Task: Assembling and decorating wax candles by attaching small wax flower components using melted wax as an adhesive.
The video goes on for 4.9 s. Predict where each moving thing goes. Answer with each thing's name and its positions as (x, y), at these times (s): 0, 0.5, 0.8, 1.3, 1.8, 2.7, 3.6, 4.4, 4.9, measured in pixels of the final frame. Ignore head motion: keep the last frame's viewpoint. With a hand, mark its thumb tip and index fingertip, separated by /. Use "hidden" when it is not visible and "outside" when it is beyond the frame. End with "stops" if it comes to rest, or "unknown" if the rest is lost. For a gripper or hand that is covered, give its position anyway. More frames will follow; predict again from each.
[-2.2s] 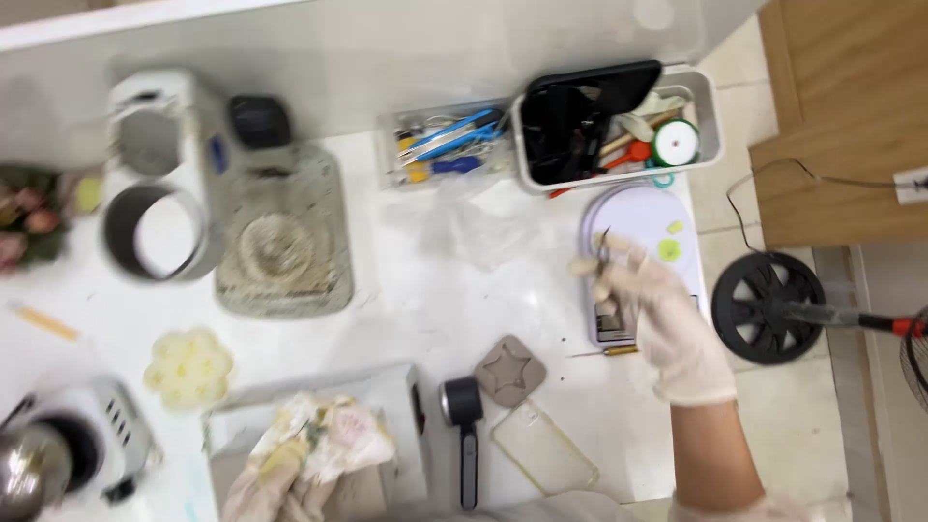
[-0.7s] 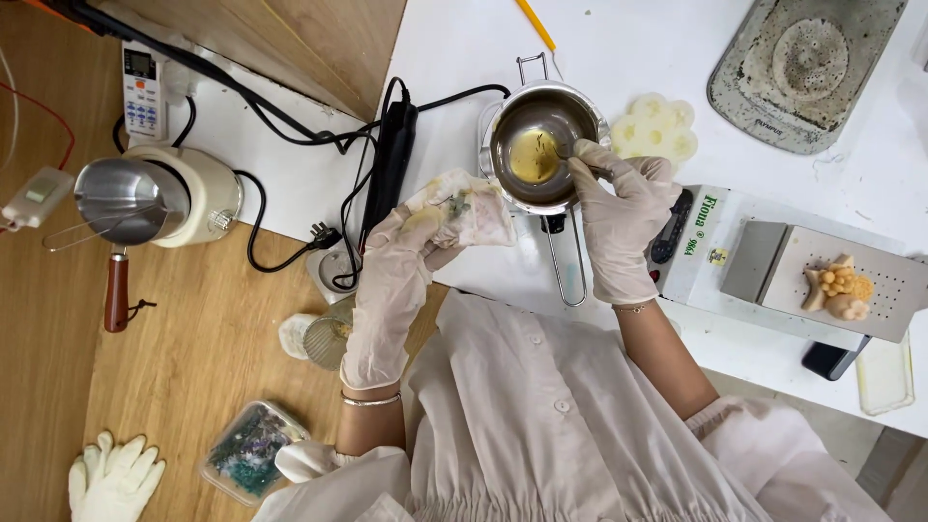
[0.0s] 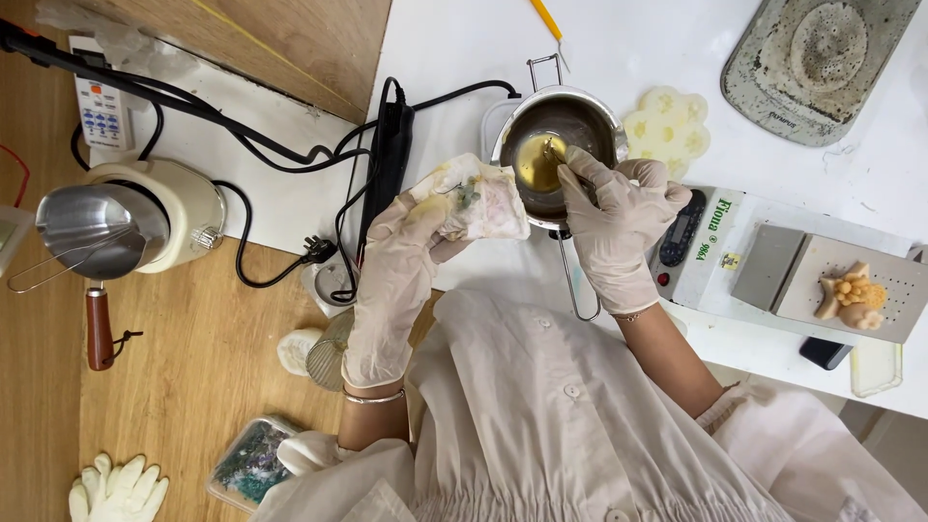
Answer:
stained crumpled white tissue: (476, 202) (476, 200) (496, 194) (530, 182) (467, 172) (457, 179) (484, 169) (458, 182) (460, 183)
curved metal tweezers: (571, 170) (571, 163) (601, 177) (601, 235) (627, 181) (585, 155) (647, 185) (583, 143) (588, 146)
left hand: (435, 207)/(447, 183) (442, 205)/(450, 184) (464, 197)/(474, 183) (492, 189)/(505, 169) (430, 177)/(438, 162) (417, 188)/(419, 181) (443, 175)/(451, 161) (421, 190)/(427, 175) (419, 189)/(428, 178)
right hand: (566, 169)/(576, 156) (570, 166)/(577, 147) (590, 166)/(607, 152) (587, 228)/(610, 222) (604, 187)/(620, 173) (573, 154)/(582, 139) (607, 178)/(624, 173) (565, 136)/(575, 125) (577, 142)/(582, 129)

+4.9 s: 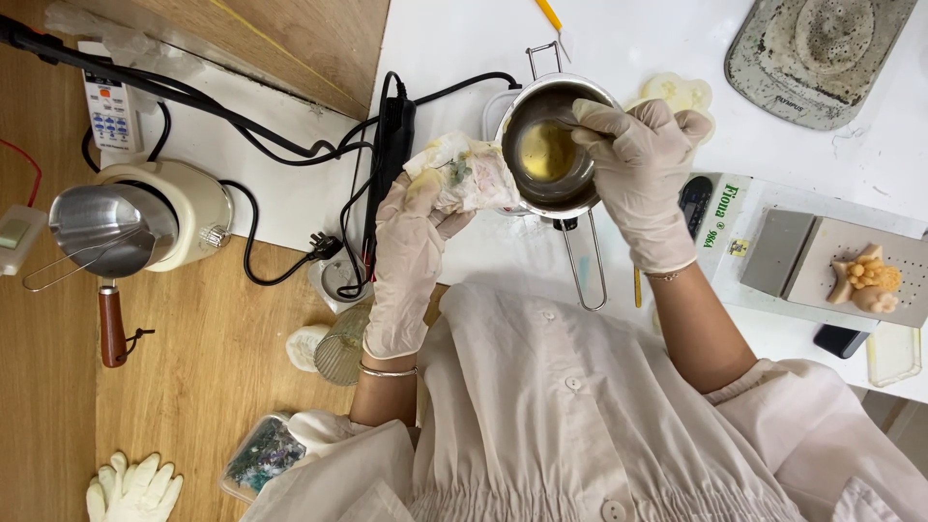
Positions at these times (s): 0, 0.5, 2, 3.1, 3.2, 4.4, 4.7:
stained crumpled white tissue: (464, 174) (464, 176) (453, 169) (477, 171) (474, 172) (458, 165) (495, 166)
curved metal tweezers: (592, 133) (579, 133) (592, 140) (560, 204) (578, 209) (606, 139) (605, 182)
left hand: (424, 180)/(432, 170) (426, 181)/(436, 169) (412, 174)/(423, 159) (443, 176)/(451, 162) (441, 177)/(447, 164) (422, 169)/(430, 155) (457, 173)/(462, 154)
right hand: (581, 130)/(585, 116) (579, 126)/(572, 124) (576, 136)/(585, 122) (552, 202)/(570, 187) (561, 209)/(580, 193) (609, 134)/(613, 133) (608, 178)/(629, 177)

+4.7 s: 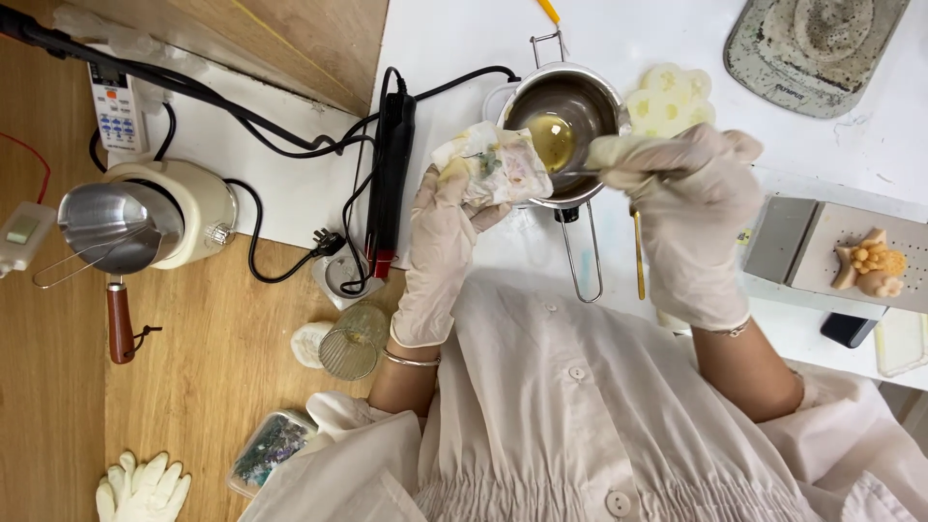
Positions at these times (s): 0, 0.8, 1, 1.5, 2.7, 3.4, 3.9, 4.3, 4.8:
stained crumpled white tissue: (493, 164) (436, 174) (442, 181) (446, 177) (452, 175) (452, 176) (451, 177) (454, 175) (475, 180)
curved metal tweezers: (597, 173) (600, 154) (586, 149) (581, 149) (579, 149) (573, 152) (572, 150) (591, 150) (554, 222)
left hand: (456, 171)/(460, 153) (399, 184)/(407, 172) (403, 187)/(414, 177) (409, 184)/(415, 174) (416, 182)/(426, 168) (416, 183)/(426, 170) (414, 184)/(423, 172) (421, 182)/(429, 167) (435, 185)/(453, 164)
right hand: (600, 169)/(621, 167) (596, 151)/(608, 148) (588, 143)/(588, 143) (588, 144)/(585, 146) (582, 144)/(589, 147) (579, 146)/(578, 148) (577, 143)/(578, 146) (592, 139)/(597, 154) (558, 207)/(584, 212)

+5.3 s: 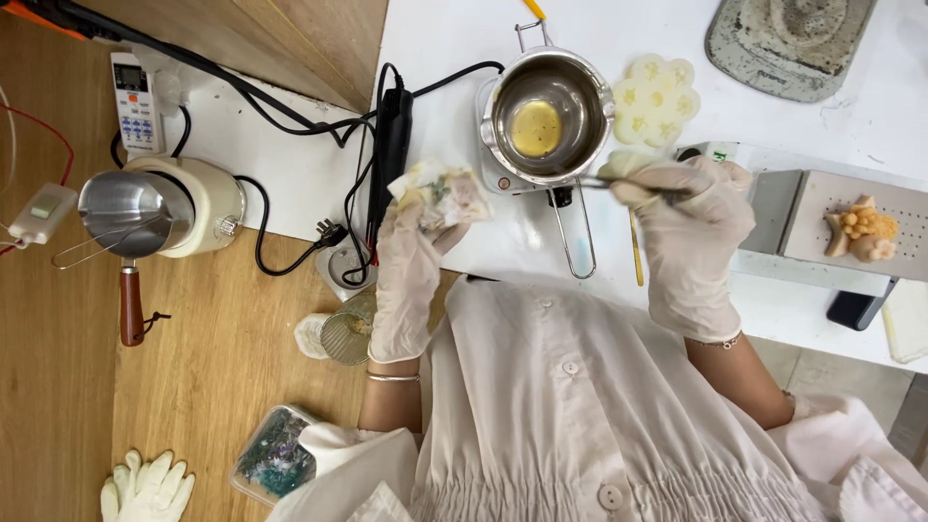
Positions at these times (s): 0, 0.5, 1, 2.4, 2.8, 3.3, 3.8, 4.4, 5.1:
stained crumpled white tissue: (442, 194) (444, 218) (456, 235) stops
curved metal tweezers: (621, 184) (602, 174) (671, 256) (583, 244) stops
pale pink wax flower: (871, 248) (871, 248) (871, 248) (871, 248) (881, 249) outside (540, 115) (531, 123) (889, 216)
left hand: (415, 204)/(426, 187) (437, 212)/(429, 209) (460, 247)/(418, 229) (558, 263)/(525, 225) (549, 254)/(518, 223) (544, 265)/(511, 236) (484, 287)/(461, 262) (457, 287)/(439, 262) (491, 268)/(479, 238)
right hand: (610, 188)/(630, 175) (604, 190)/(613, 166) (668, 270)/(677, 266) (870, 276)/(892, 272) (838, 254)/(887, 241) outside (543, 120)/(551, 100) (536, 118)/(544, 110) (869, 226)/(905, 208)

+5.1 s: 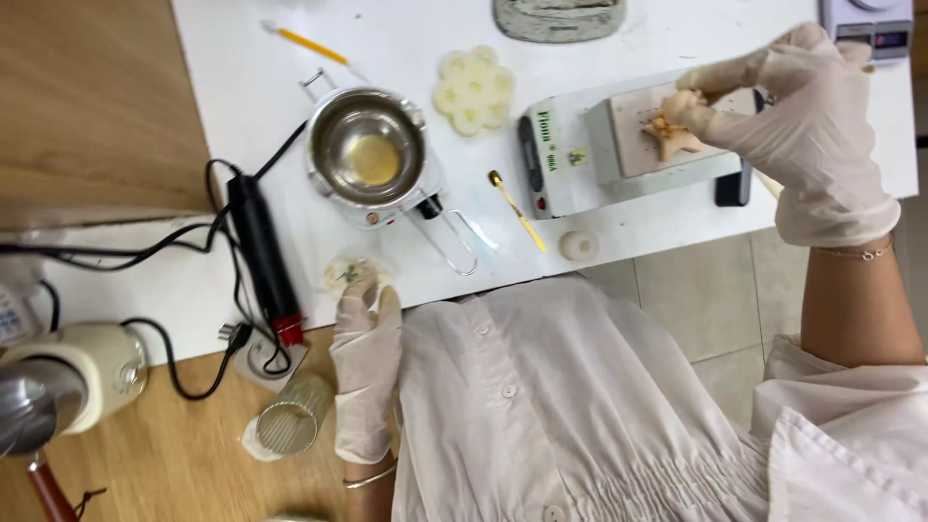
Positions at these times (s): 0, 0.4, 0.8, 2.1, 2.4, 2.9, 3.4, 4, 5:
pale pink wax flower: (682, 107) (703, 143) (691, 146) (685, 152) (685, 152) (690, 150) (677, 156) stops
left hand: (389, 292)/(370, 268) (389, 285)/(376, 268) (389, 290)/(372, 271) (392, 290)/(371, 272) (394, 291)/(373, 273) (396, 290)/(373, 274) (408, 286)/(383, 271) (423, 299)/(394, 289) (441, 290)/(410, 282)
right hand: (674, 122)/(698, 92) (701, 151)/(724, 140) (701, 156)/(719, 143) (696, 158)/(712, 144) (692, 159)/(712, 142) (688, 153)/(715, 134) (726, 129)/(720, 105) (718, 135)/(714, 124) (782, 146)/(777, 147)

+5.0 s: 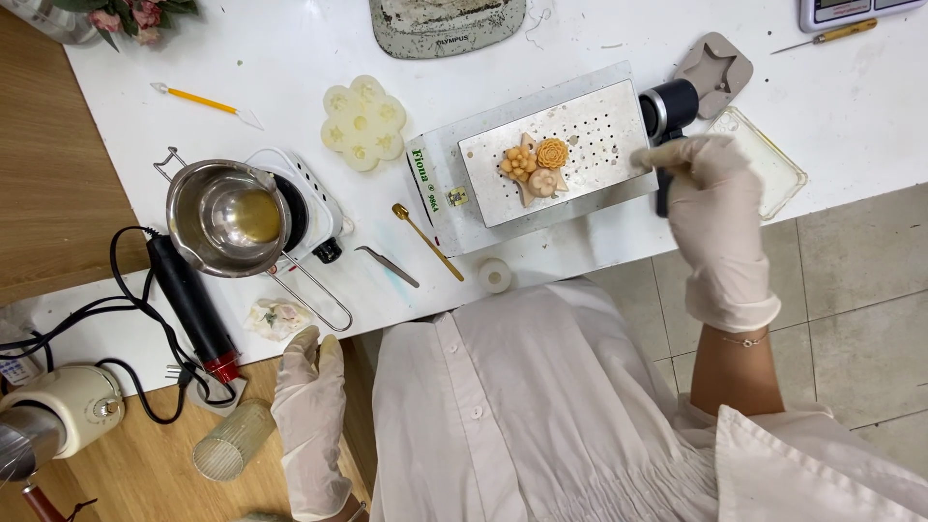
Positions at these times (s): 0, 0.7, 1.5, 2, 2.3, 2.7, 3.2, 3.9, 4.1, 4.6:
orange wax rose: (551, 152) (549, 148) (395, 229) (274, 374) (283, 384) (235, 374) (234, 358) (209, 352) (198, 350) (196, 330)
small gold spoon: (428, 242) (428, 242) (428, 242) (428, 242) (428, 242) (454, 238) (439, 259) (297, 225) (280, 222) (290, 223)
left hand: (331, 342)/(312, 332) (323, 349)/(308, 340) (252, 368)/(239, 352) (288, 401)/(211, 368) (293, 407)/(256, 369) (257, 379)/(229, 350) (254, 367)/(232, 333) (235, 377)/(203, 332) (213, 374)/(193, 331) (178, 339)/(190, 316)
right hand: (659, 168)/(650, 171) (562, 169)/(545, 122) (434, 246)/(399, 247) (318, 341)/(303, 351) (323, 351)/(316, 365) (473, 274)/(482, 272) (446, 287)/(461, 286) (289, 239)/(285, 228) (264, 225)/(256, 220) (264, 200)/(263, 209)

